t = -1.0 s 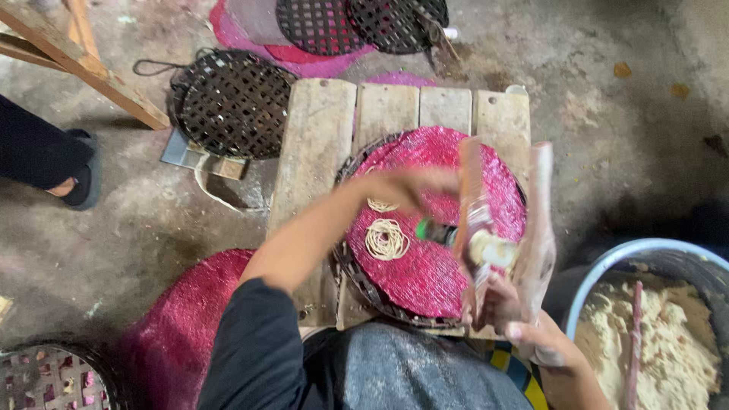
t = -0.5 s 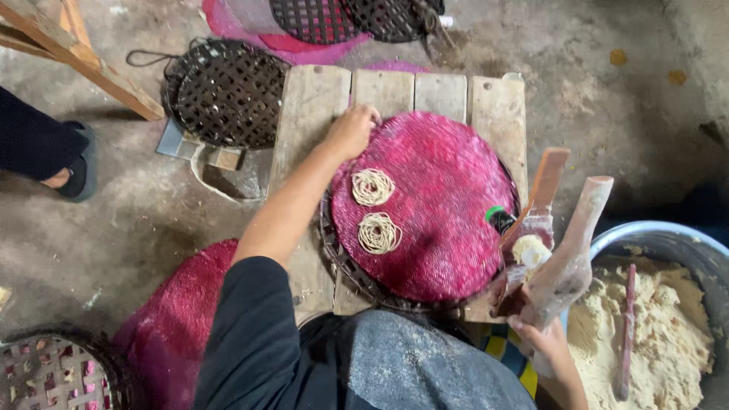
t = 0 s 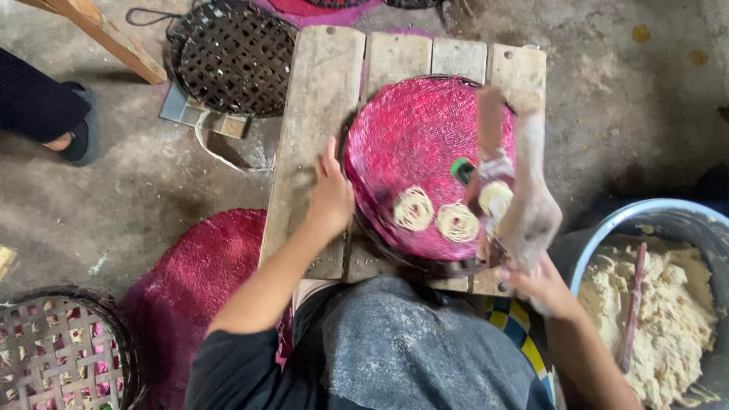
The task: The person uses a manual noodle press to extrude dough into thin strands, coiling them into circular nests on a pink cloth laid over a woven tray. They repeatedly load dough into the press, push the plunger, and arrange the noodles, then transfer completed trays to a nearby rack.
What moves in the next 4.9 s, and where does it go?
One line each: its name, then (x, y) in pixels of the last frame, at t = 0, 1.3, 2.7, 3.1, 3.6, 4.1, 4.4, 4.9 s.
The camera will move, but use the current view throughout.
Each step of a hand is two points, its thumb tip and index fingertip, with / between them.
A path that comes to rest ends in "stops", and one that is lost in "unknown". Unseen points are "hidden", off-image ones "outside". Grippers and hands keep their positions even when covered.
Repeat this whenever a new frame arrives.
wooden noodle press: (507, 199) (444, 156) (440, 153) (419, 102) (414, 95) (438, 97) (481, 86) (567, 183)
woven tray with pink cloth: (433, 173) (448, 184) stops
left hand: (343, 184)/(328, 144) (356, 92)/(370, 88) (329, 80)/(383, 56) (318, 35)/(350, 39) (313, 33)/(345, 38) (358, 56)/(396, 71) (385, 147)/(397, 112) (384, 165)/(404, 125)
right hand: (503, 275)/(503, 245) (477, 167)/(482, 203) (489, 161)/(465, 187) (459, 115)/(457, 155) (454, 107)/(466, 152) (473, 110)/(467, 137) (510, 129)/(485, 139) (586, 237)/(542, 191)

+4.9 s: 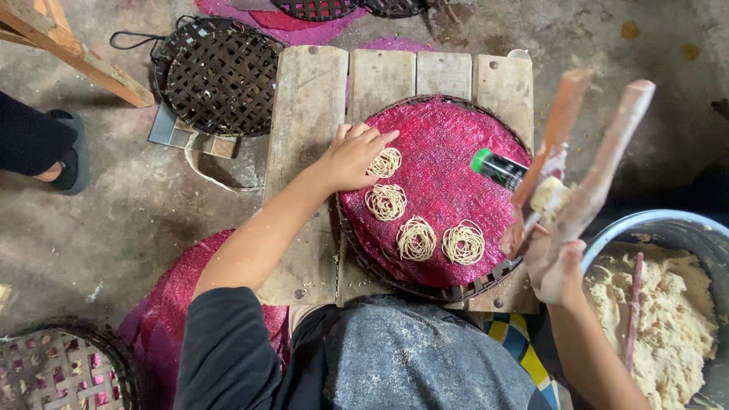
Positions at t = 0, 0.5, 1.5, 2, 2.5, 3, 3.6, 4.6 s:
wooden noodle press: (558, 194) (710, 310) (704, 299) (702, 349) (693, 338) (714, 338) outside (717, 256)
woven tray with pink cloth: (437, 197) (437, 197) (437, 197) (437, 197) (437, 197) (437, 197) (437, 197) (427, 180)
coiled noodle nest: (384, 163) (469, 154) hidden hidden hidden hidden hidden hidden
left hand: (374, 178)/(392, 138) (461, 155)/(466, 151) (383, 156)/(380, 153) (440, 132)/(438, 131) (386, 157)/(382, 153) (450, 184)/(450, 180) (498, 210)/(495, 199) (376, 88)/(373, 82)
right hand: (579, 250)/(534, 200) (727, 375)/(668, 311) (722, 354)/(675, 302) outside/(700, 316) (724, 359)/(681, 317) (715, 401)/(675, 325) outside/(691, 343) (712, 322)/(662, 251)

